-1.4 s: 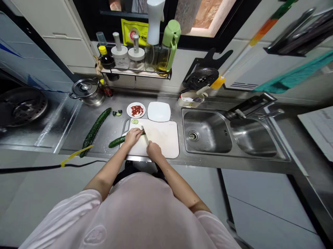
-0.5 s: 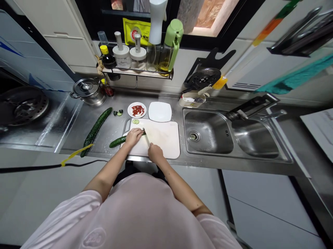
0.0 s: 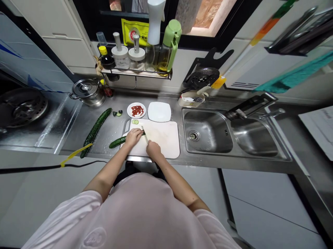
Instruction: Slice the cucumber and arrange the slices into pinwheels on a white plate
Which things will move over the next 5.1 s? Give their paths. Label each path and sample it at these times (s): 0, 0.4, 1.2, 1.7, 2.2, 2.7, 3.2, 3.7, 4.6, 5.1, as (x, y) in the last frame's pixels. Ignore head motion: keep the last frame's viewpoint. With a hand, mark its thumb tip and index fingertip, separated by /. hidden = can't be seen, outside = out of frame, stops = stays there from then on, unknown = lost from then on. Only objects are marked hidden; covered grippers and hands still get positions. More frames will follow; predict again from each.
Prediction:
right hand: (150, 146)/(149, 145) (151, 149)/(150, 148) (151, 149)/(149, 148) (150, 147)/(149, 146) (150, 146)/(148, 145) (150, 148)/(149, 147) (149, 146)/(148, 144) (150, 148)/(148, 146) (149, 145)/(147, 143) (152, 154)/(151, 152)

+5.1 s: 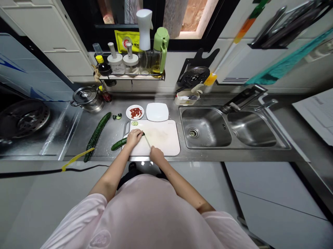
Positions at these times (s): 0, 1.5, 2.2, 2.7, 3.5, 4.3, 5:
cleaver with black handle: (149, 142) (161, 140) (162, 141) (162, 141) (162, 141) (159, 134) (148, 135)
thin cucumber slice: hidden (148, 133) (137, 124) stops
left hand: (142, 133)/(143, 133) (147, 133)/(147, 131) (137, 126)/(136, 125) (136, 125)/(136, 123) (136, 124)/(137, 124) (135, 131)/(136, 130) (142, 134)/(144, 132)
right hand: (154, 153)/(152, 151) (165, 144)/(165, 137) (168, 148)/(168, 141) (168, 148)/(168, 141) (168, 148)/(168, 141) (162, 140)/(162, 140) (151, 140)/(152, 141)

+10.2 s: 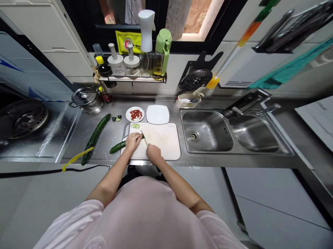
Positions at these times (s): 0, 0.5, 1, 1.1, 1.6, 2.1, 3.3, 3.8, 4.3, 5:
cleaver with black handle: (146, 142) (146, 142) (146, 142) (146, 142) (145, 142) (146, 143) (145, 140) (146, 142) (149, 146) (156, 142)

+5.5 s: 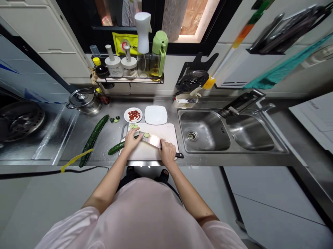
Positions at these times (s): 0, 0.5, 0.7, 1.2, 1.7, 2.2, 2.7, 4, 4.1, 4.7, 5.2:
cleaver with black handle: (157, 143) (159, 145) (159, 145) (160, 145) (160, 144) (160, 144) (158, 142) (147, 141) stops
thin cucumber slice: (146, 135) (147, 138) (143, 134) (137, 127) stops
left hand: (142, 134)/(140, 129) (146, 139)/(146, 136) (143, 134)/(142, 134) (136, 129)/(136, 127) (137, 129)/(137, 126) (137, 129)/(137, 126) (135, 132)/(135, 131) (139, 138)/(141, 136) stops
right hand: (160, 148)/(162, 140) (162, 149)/(162, 141) (163, 150)/(164, 142) (165, 151)/(166, 144) (165, 150)/(166, 144) (165, 150)/(165, 144) (162, 146)/(162, 144) (150, 146)/(150, 147) (150, 146)/(150, 147) stops

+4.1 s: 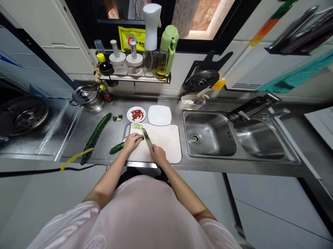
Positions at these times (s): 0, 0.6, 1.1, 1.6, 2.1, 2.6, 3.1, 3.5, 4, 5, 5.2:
right hand: (152, 148)/(152, 149) (151, 148)/(150, 147) (150, 148)/(149, 148) (151, 153)/(150, 153) (151, 155)/(151, 154) (150, 152)/(149, 151) (151, 154)/(150, 153) (150, 151)/(148, 150) (150, 153)/(149, 152) (149, 150)/(147, 149) (149, 149)/(148, 148)

